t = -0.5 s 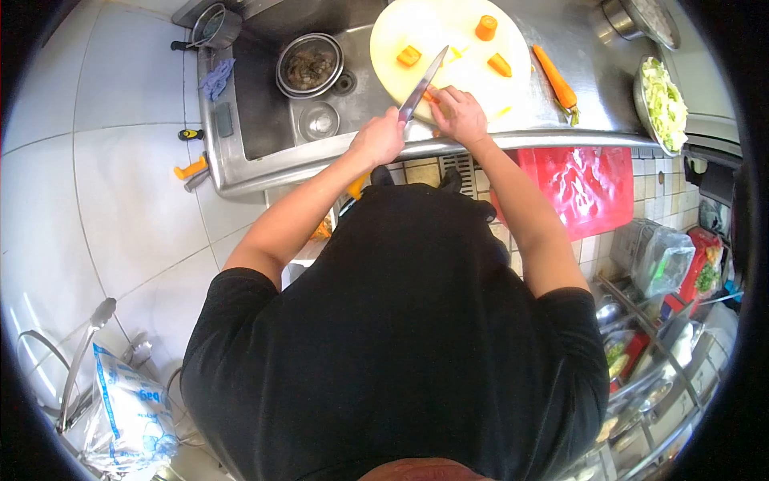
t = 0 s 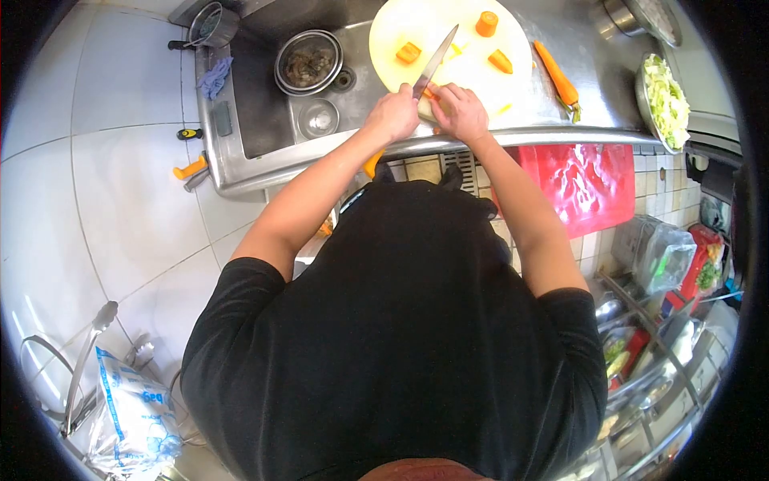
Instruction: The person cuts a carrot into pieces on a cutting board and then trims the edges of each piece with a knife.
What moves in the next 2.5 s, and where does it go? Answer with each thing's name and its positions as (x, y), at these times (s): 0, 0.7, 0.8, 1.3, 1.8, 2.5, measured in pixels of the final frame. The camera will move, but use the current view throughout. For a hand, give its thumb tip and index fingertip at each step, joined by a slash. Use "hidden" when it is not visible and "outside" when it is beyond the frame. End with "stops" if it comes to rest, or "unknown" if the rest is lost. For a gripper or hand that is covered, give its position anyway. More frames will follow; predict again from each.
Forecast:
knife with yellow handle: (417, 93) (407, 99) (399, 108) (413, 87) (394, 105) (377, 117)
carrot piece: (430, 93) (430, 93) (431, 91) (429, 90) (433, 86) (439, 67)
left hand: (416, 101)/(405, 98) (408, 107)/(402, 108) (399, 112)/(393, 111) (411, 93)/(401, 89) (401, 104)/(398, 108) (385, 105)/(390, 108)
right hand: (433, 100)/(430, 87) (433, 101)/(431, 86) (433, 100)/(431, 87) (433, 100)/(431, 87) (436, 96)/(439, 80) (449, 80)/(441, 58)

